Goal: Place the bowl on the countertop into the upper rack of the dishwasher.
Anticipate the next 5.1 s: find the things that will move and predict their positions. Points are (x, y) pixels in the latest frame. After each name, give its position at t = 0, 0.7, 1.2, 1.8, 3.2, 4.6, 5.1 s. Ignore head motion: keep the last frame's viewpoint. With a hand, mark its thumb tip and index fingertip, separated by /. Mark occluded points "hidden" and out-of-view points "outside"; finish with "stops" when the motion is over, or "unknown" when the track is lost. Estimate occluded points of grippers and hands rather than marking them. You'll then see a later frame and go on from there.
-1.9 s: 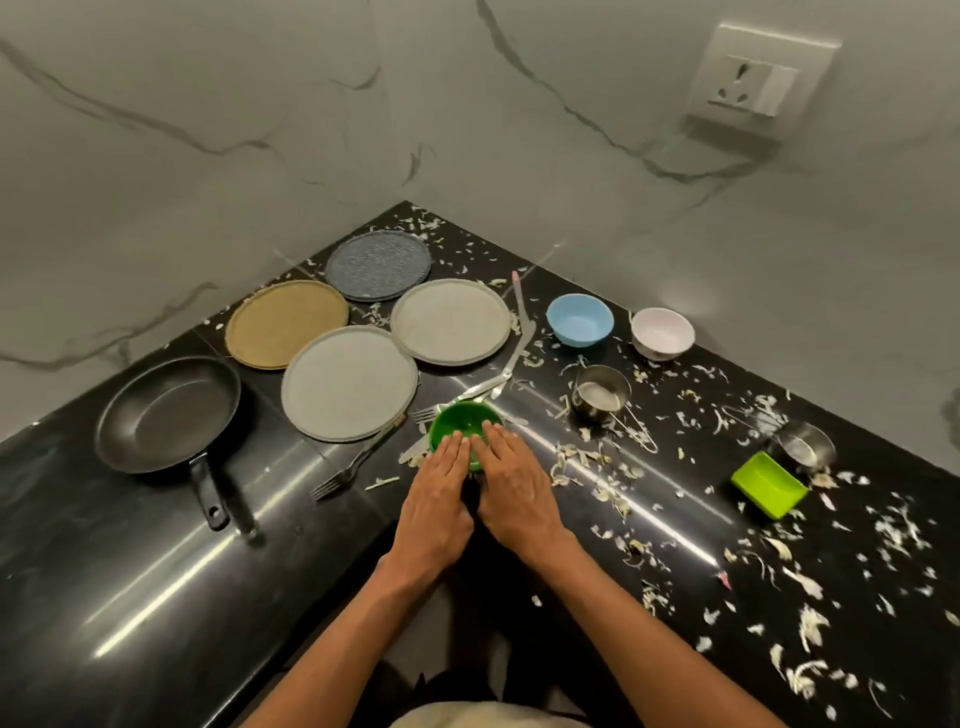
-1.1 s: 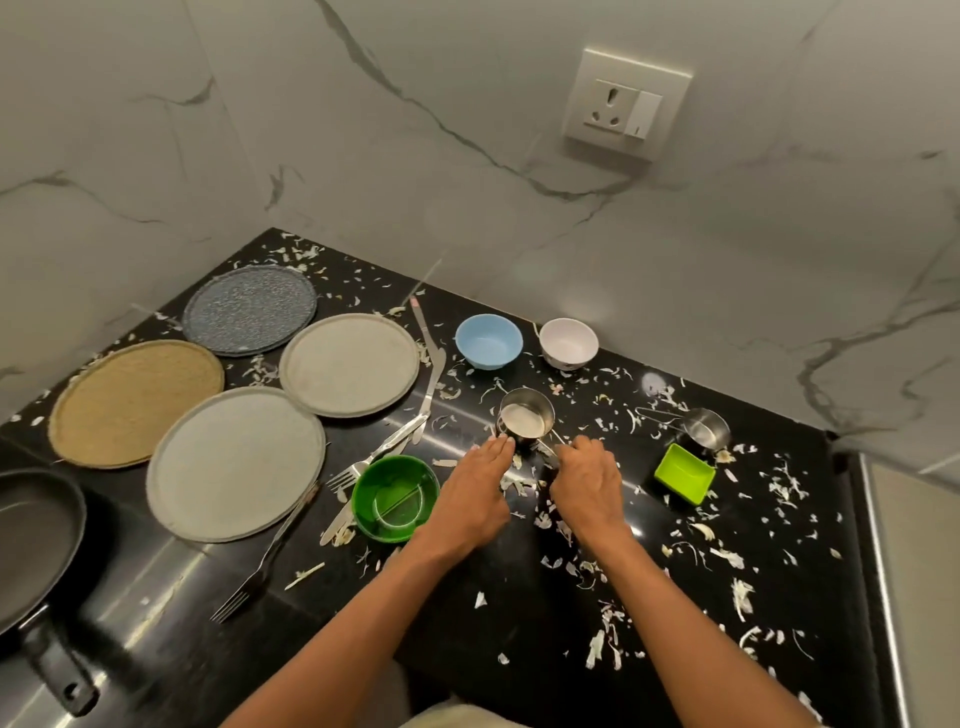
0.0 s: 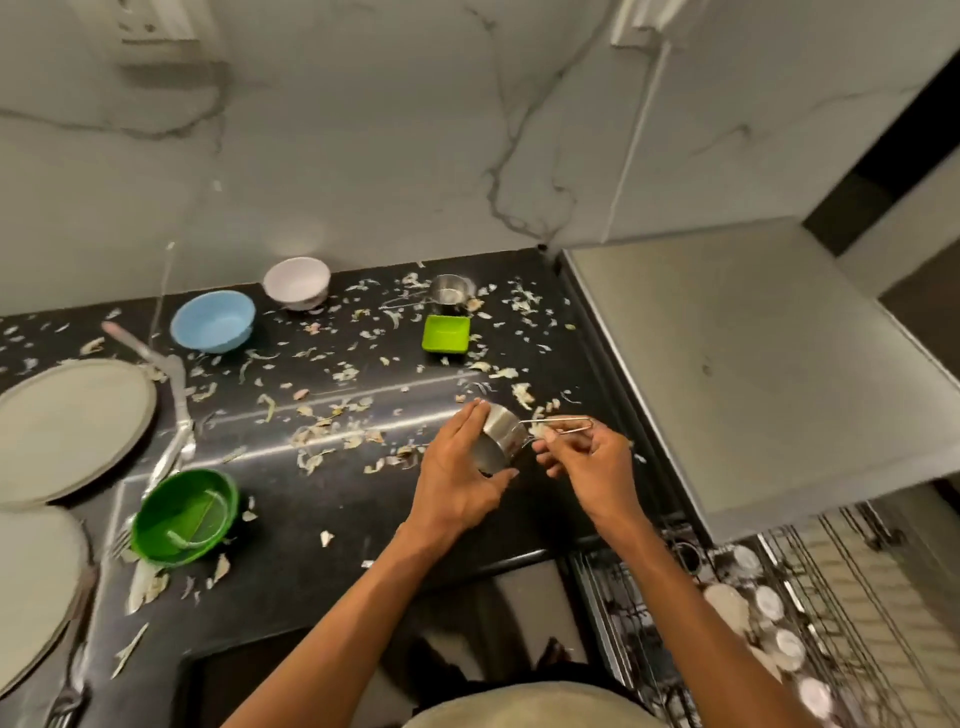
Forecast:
larger steel measuring cup: (501, 437) (840, 602) (953, 675) (933, 673) (928, 712) stops
left hand: (516, 479)/(482, 407) (868, 650)/(849, 571) outside/(928, 663) outside/(912, 671) (866, 681)/(888, 671) (857, 676)/(888, 666) (863, 683)/(893, 666)
right hand: (545, 432)/(546, 428) (906, 646)/(898, 620) outside (888, 684)/(959, 684) (911, 727)/(937, 697) (930, 715)/outside (922, 722)/(956, 720)

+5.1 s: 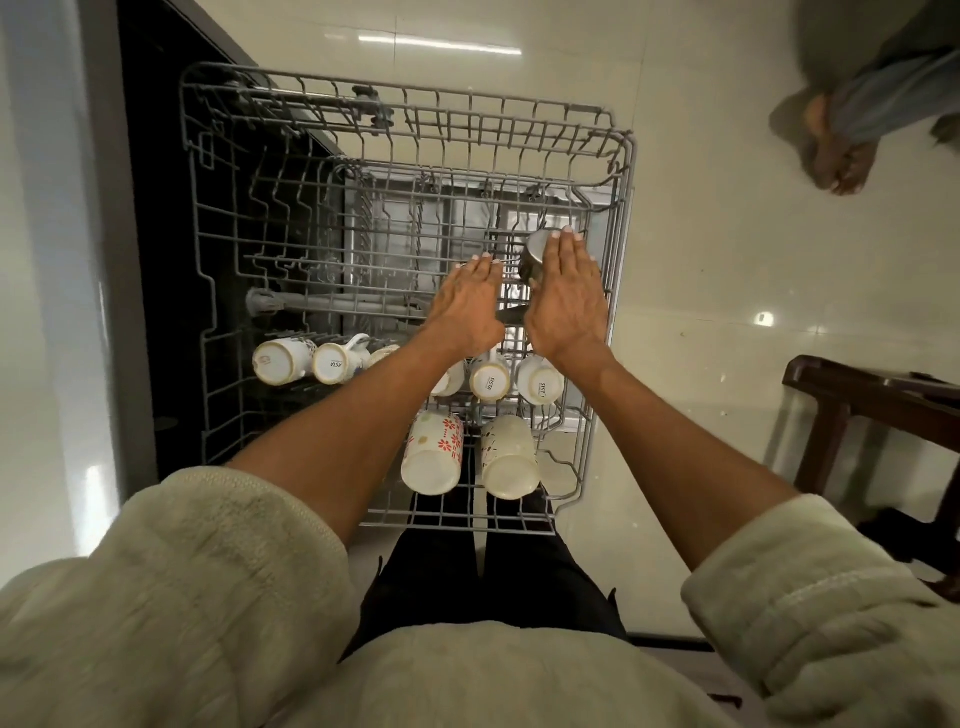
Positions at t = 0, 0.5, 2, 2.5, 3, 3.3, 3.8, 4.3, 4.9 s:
left hand: (486, 325)/(491, 255) (372, 355)/(333, 279) outside outside outside outside outside outside outside
right hand: (541, 288)/(559, 235) (365, 345)/(358, 268) outside outside outside outside outside outside outside

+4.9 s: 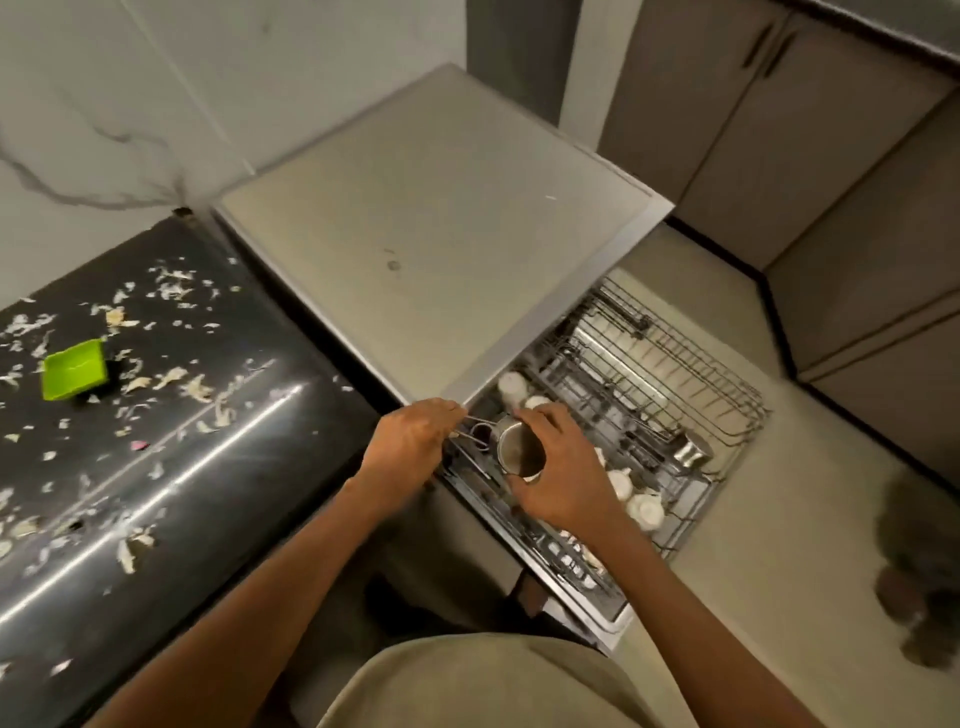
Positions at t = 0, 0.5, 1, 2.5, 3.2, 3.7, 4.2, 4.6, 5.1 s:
smaller steel measuring cup: (521, 449) (632, 456) (649, 433) (634, 405) stops
left hand: (425, 448)/(459, 422) (556, 444)/(579, 418) (597, 426)/(622, 396) (603, 414)/(619, 389) (614, 406)/(621, 370) (592, 370)/(599, 321) (370, 429)/(357, 362) (139, 511)/(81, 450) (48, 465)/outside
right hand: (506, 483)/(518, 414) (624, 480)/(643, 424) (637, 441)/(664, 405) (637, 415)/(647, 397) (622, 396)/(635, 370) (600, 358)/(606, 324) (382, 413)/(375, 361) (148, 488)/(105, 439) (56, 437)/(16, 396)

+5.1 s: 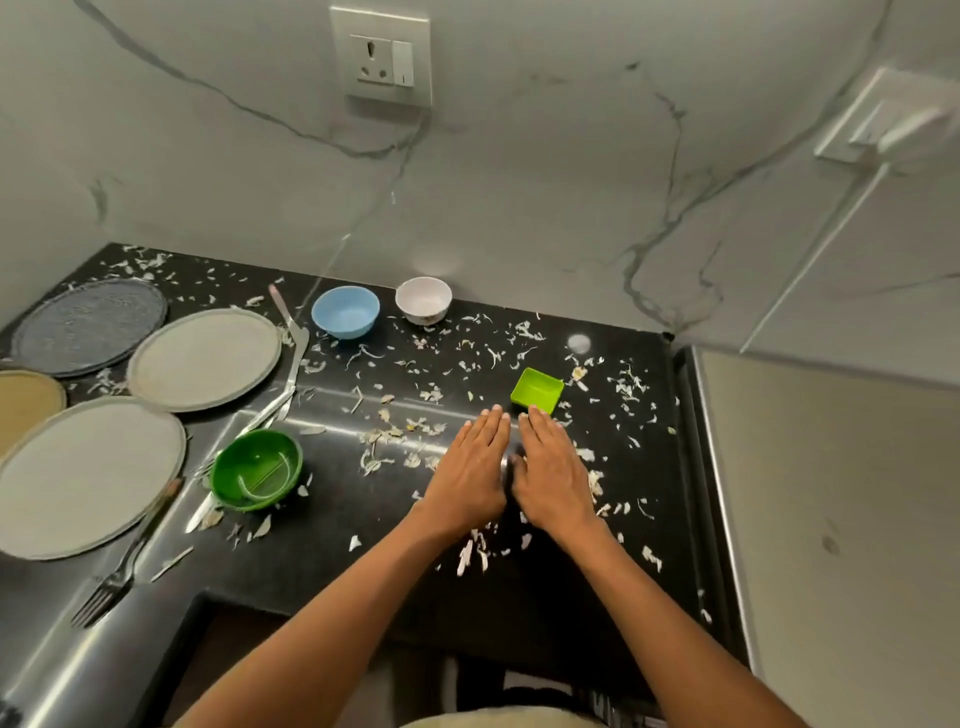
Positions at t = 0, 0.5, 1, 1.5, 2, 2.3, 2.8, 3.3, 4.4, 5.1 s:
small square lime-green bowl: (537, 392) (538, 386) (533, 397) (550, 454) (588, 535) (656, 621) outside outside outside outside
left hand: (503, 460)/(507, 404) (520, 431)/(520, 379) (515, 426)/(513, 375) (527, 471)/(558, 419) (559, 547)/(603, 502) (629, 634)/(675, 591) outside outside outside outside
right hand: (520, 446)/(527, 401) (544, 421)/(534, 412) (541, 413)/(530, 401) (575, 439)/(558, 433) (627, 527)/(623, 510) (661, 668)/(692, 607) outside outside outside outside

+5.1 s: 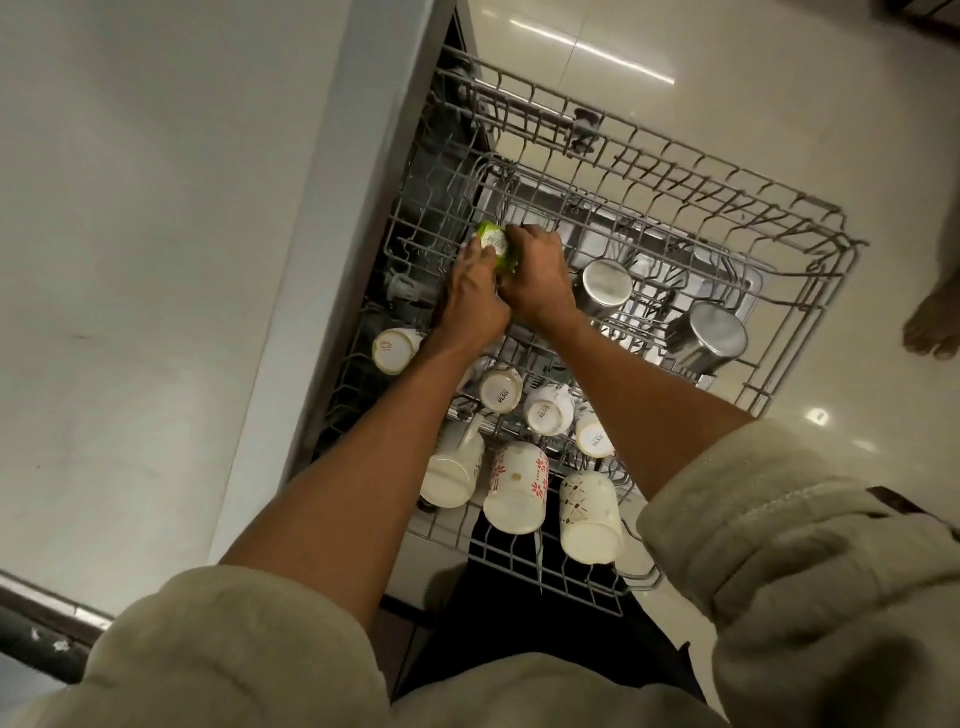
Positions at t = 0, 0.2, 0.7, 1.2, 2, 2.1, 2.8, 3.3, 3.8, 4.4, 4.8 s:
left hand: (487, 301)/(490, 247) (488, 300)/(489, 242) (482, 311)/(485, 243) (485, 315)/(484, 243) (485, 391)/(474, 311) (472, 414)/(454, 333) outside outside outside outside outside
right hand: (498, 267)/(508, 235) (503, 266)/(512, 237) (494, 293)/(508, 250) (493, 304)/(509, 242) (506, 384)/(495, 309) (489, 411)/(474, 329) outside outside outside outside outside

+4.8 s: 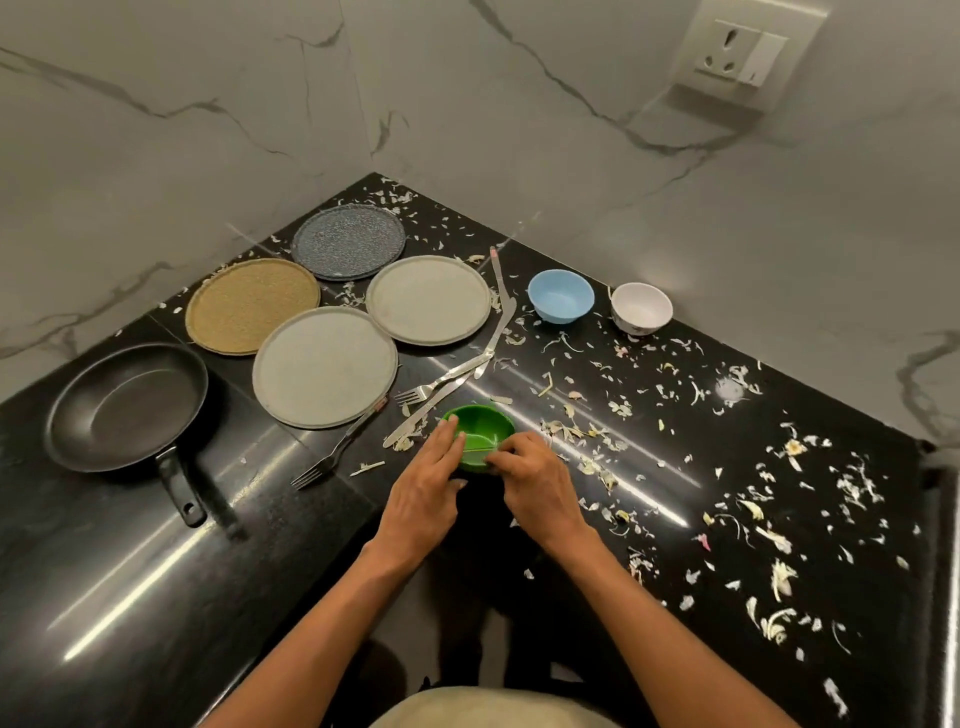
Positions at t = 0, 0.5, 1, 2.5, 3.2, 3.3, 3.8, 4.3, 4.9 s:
round green bowl: (477, 437) (582, 521) outside outside outside outside outside outside outside
left hand: (453, 482)/(461, 428) (565, 581)/(571, 491) outside outside outside outside outside outside outside
right hand: (498, 468)/(491, 465) (612, 546)/(614, 525) outside outside outside outside outside outside outside

